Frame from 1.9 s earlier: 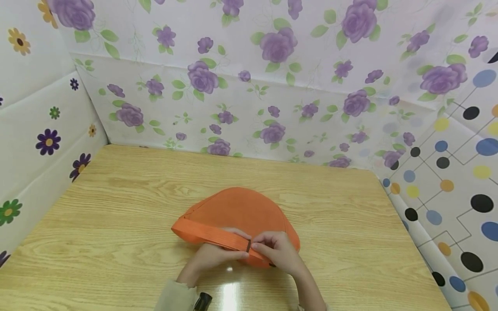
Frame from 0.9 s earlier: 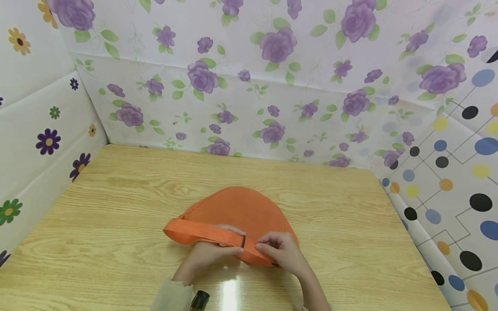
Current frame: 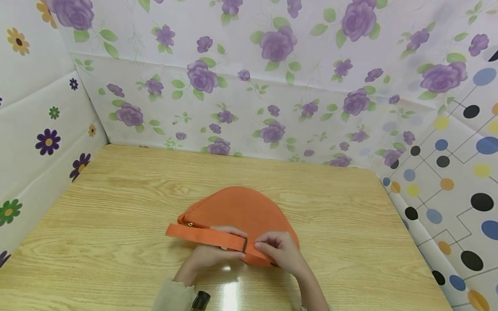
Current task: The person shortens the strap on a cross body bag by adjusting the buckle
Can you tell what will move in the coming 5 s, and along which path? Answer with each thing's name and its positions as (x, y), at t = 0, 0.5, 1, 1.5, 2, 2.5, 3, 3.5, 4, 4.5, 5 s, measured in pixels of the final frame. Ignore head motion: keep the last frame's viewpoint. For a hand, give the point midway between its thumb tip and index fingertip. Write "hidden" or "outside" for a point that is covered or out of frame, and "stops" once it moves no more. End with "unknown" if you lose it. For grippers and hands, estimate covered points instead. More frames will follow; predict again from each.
right hand: (252, 243) (249, 243) (249, 243) (252, 246) (255, 245) (253, 244) (250, 244) (251, 245) (252, 248) stops

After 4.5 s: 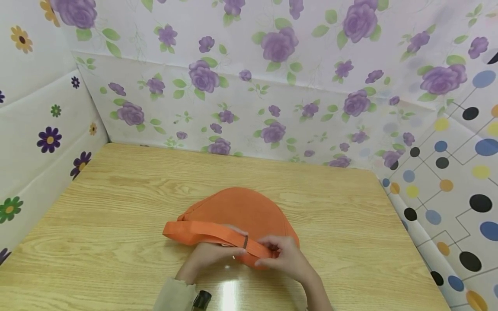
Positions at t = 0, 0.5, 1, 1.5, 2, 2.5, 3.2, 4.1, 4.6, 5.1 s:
left hand: (244, 241) (245, 242) (251, 244) (248, 244) (246, 240) (248, 242) (251, 245) (249, 242) (252, 244) (253, 244)

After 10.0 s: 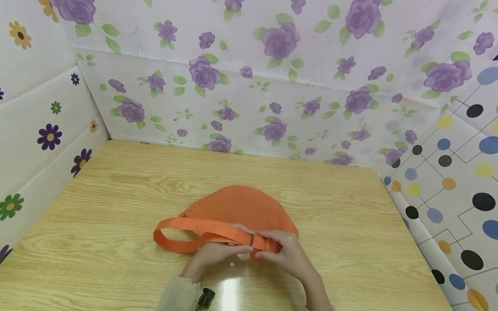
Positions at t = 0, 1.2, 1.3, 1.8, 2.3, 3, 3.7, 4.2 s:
left hand: (251, 239) (251, 237) (251, 237) (256, 241) (255, 236) (252, 237) (243, 246) (239, 247)

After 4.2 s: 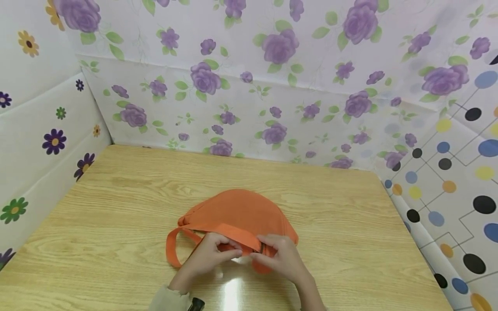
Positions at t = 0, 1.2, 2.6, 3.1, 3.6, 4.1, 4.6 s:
left hand: (239, 250) (227, 248) (200, 247) (192, 245) (187, 245) (178, 244) (172, 245)
right hand: (247, 246) (252, 245) (253, 246) (255, 246) stops

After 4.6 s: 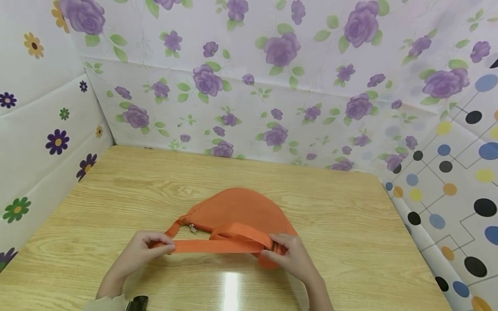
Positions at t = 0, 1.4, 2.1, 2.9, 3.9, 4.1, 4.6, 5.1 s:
left hand: (174, 245) (210, 256) (238, 259) (257, 254) (256, 259) (255, 259) (248, 257) (242, 254)

